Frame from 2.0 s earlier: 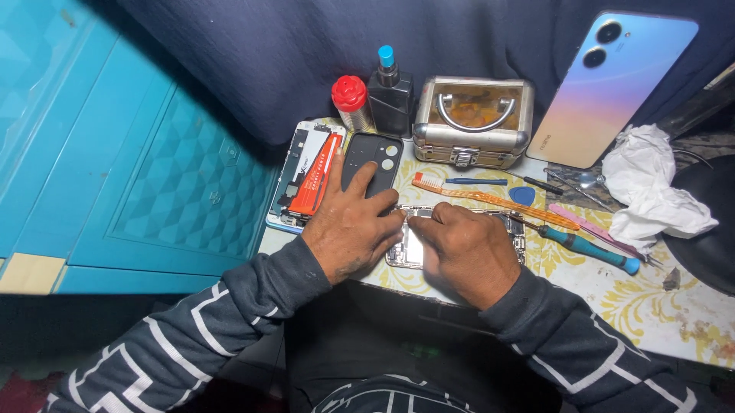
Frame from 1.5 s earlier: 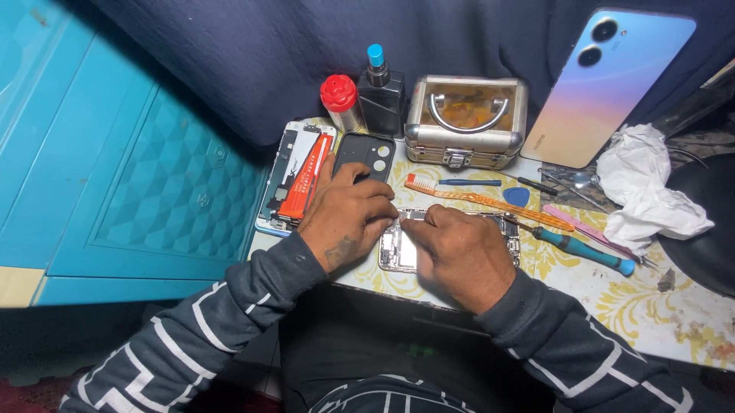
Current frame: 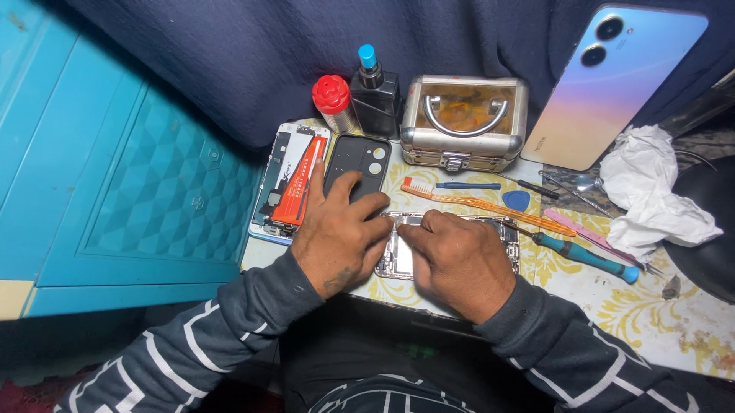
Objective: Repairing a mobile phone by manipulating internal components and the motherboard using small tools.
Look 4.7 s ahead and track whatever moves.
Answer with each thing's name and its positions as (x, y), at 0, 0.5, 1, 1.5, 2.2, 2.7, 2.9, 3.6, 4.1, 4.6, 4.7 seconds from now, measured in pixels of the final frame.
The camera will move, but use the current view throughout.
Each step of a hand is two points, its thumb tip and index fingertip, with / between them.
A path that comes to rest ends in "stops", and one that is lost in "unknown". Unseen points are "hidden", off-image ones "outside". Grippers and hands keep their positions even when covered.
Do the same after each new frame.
left hand: (390, 235)/(389, 227) (390, 234)/(385, 224) (398, 243)/(386, 228) (399, 254)/(387, 229) (384, 236)/(385, 227) (382, 228)/(383, 216) (380, 227)/(384, 217) (378, 225)/(387, 224) (389, 236)/(385, 224) (381, 226)/(380, 224) (387, 226)/(384, 226)

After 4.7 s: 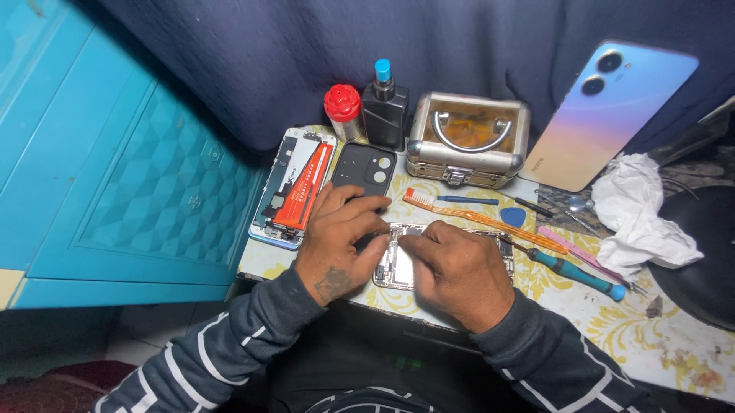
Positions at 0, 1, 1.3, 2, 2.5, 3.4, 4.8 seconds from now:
orange toothbrush: (485, 220) (483, 223) (479, 224) (486, 206) (444, 272) (454, 280) (454, 273)
left hand: (390, 235)/(387, 234) (378, 233)/(376, 209) (376, 231)/(374, 208) (377, 225)/(376, 201) (376, 236)/(378, 198) (378, 234)/(364, 196) (375, 222)/(357, 188)
right hand: (418, 244)/(406, 248) (506, 241)/(505, 232) (505, 235)/(503, 226) (508, 220)/(504, 212) (461, 303)/(452, 267) (483, 313)/(461, 281) (482, 312)/(459, 272)

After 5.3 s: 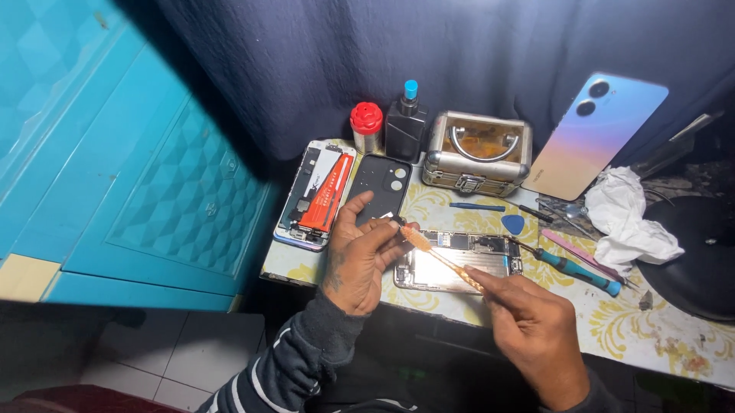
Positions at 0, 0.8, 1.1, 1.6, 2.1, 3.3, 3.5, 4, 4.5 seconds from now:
orange toothbrush: (466, 275) (479, 260) (478, 260) (471, 255) (476, 253) (479, 254) (482, 249) (501, 254) (517, 250)
small black phone camera module: (399, 224) hidden hidden hidden hidden hidden hidden (421, 272) (368, 230)
left hand: (393, 224)/(371, 193) (422, 294)/(452, 278) (427, 286)/(462, 268) (430, 285)/(465, 264) (431, 290)/(463, 266) (431, 293)/(466, 267) (429, 293)/(467, 266) (418, 280)/(425, 255) (365, 234)/(364, 219)
right hand: (496, 301)/(472, 271) (502, 268)/(481, 252) (495, 264)/(476, 251) (491, 261)/(475, 249) (495, 259)/(476, 244) (499, 263)/(481, 247) (507, 253)/(483, 239) (519, 273)/(515, 252) (527, 256)/(530, 249)

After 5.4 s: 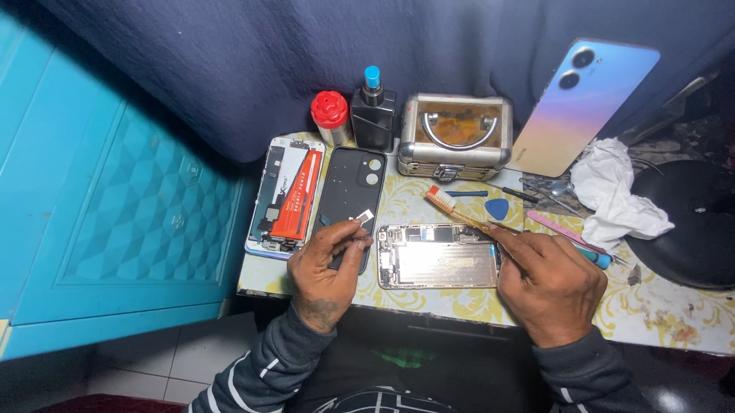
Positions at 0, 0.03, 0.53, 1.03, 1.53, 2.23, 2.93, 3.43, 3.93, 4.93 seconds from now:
small black phone camera module: (362, 237) (362, 238) (364, 241) (380, 267) (394, 277) (397, 269) (393, 263) (391, 264) (389, 241) (389, 235)
left hand: (360, 244)/(355, 223) (360, 244)/(355, 223) (364, 247)/(355, 230) (374, 270)/(367, 261) (389, 272)/(383, 269) (395, 272)/(386, 256) (382, 264)/(385, 261) (376, 263)/(384, 262) (383, 244)/(382, 239) (382, 237)/(387, 236)
right hand: (521, 247)/(495, 227) (521, 249)/(494, 227) (512, 240)/(504, 234) (429, 269)/(423, 264) (399, 275)/(398, 279) (405, 267)/(404, 270) (400, 269)/(398, 272) (401, 271)/(399, 272) (425, 254)/(427, 248) (404, 250)/(396, 238)

